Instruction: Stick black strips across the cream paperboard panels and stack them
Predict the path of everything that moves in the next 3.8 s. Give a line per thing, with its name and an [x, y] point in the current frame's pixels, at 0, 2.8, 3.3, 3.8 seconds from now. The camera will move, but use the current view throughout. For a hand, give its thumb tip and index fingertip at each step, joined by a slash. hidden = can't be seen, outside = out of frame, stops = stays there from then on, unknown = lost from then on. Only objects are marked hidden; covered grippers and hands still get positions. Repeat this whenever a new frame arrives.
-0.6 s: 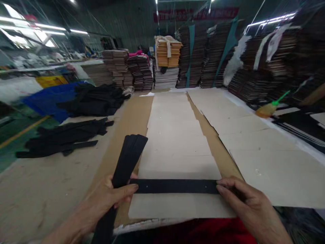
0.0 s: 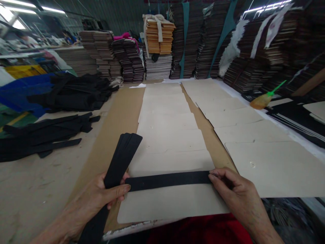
bundle of black strips: [115, 175] [116, 186] [118, 185] [121, 186]
black strip: [169, 180] [153, 186] [161, 185] [167, 185]
left hand: [131, 184]/[125, 179] [133, 184]/[129, 181] [134, 183]/[131, 180] [132, 184]/[133, 177]

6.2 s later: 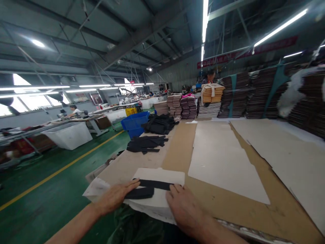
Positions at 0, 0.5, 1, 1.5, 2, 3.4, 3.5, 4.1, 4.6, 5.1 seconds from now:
bundle of black strips: [133, 194] [149, 179] [189, 180] [192, 204] [206, 219] [211, 213] [215, 222] [180, 202] [187, 178] [188, 179]
black strip: [155, 184] [149, 179] stops
black strip: hidden hidden hidden hidden hidden [229, 222] [237, 233] [226, 222] [221, 189] [221, 188]
cream paperboard panel: [155, 190] [147, 182] stops
cream paperboard panel: [224, 169] [220, 167] [223, 172] [226, 194] stops
left hand: [123, 195]/[142, 185] [150, 183]/[155, 183] [194, 181]/[194, 171] [200, 207]/[200, 210] [228, 237]/[231, 229] [221, 219]/[226, 236] [234, 234]/[236, 240] [195, 222]/[192, 218] [195, 183]/[190, 178] [193, 182]/[189, 179]
right hand: [174, 211]/[167, 196] [252, 195]/[248, 184] unknown

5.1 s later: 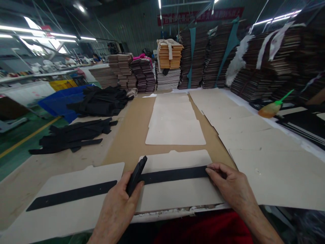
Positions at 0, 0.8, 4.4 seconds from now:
bundle of black strips: [135, 178] [137, 177] [151, 179]
black strip: [174, 175] [175, 174] [181, 175]
left hand: [141, 180]/[139, 174] [143, 178]/[141, 173] [138, 192]/[149, 179]
right hand: [208, 169]/[207, 169] [209, 169]/[207, 168] [212, 175]/[207, 173]

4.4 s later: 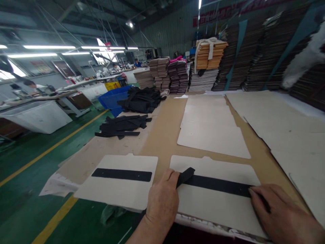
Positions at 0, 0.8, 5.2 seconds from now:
bundle of black strips: [182, 179] [184, 190] [174, 229]
black strip: [216, 185] [209, 180] [111, 165]
cream paperboard panel: [216, 192] [212, 189] [108, 169]
left hand: [169, 187]/[179, 178] [165, 196]/[184, 179] outside
right hand: [260, 197]/[249, 191] [263, 209]/[239, 185] outside

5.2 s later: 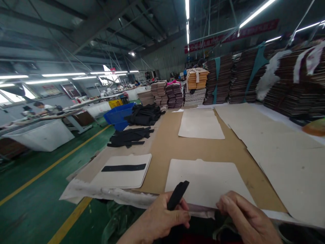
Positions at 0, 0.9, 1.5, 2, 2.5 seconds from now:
bundle of black strips: [176, 197] [182, 201] [159, 187] [167, 175] [168, 174]
black strip: hidden [200, 211] [203, 197] [201, 177] [201, 176]
left hand: [191, 215]/[188, 209] [197, 230]/[195, 216] [171, 199]/[169, 200] [174, 175]/[173, 170] [175, 174]/[174, 170]
right hand: [224, 201]/[222, 213] [221, 210]/[211, 209] [248, 198]/[245, 192] [234, 178]/[234, 174] [234, 177]/[233, 174]

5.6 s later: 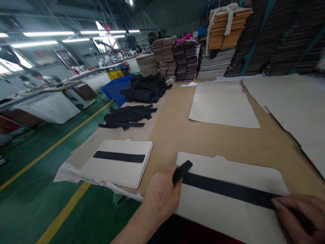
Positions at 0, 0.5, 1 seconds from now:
bundle of black strips: [180, 174] [180, 174] [187, 183]
left hand: [179, 178]/[182, 178] [179, 177]/[182, 175] [174, 187]/[188, 179]

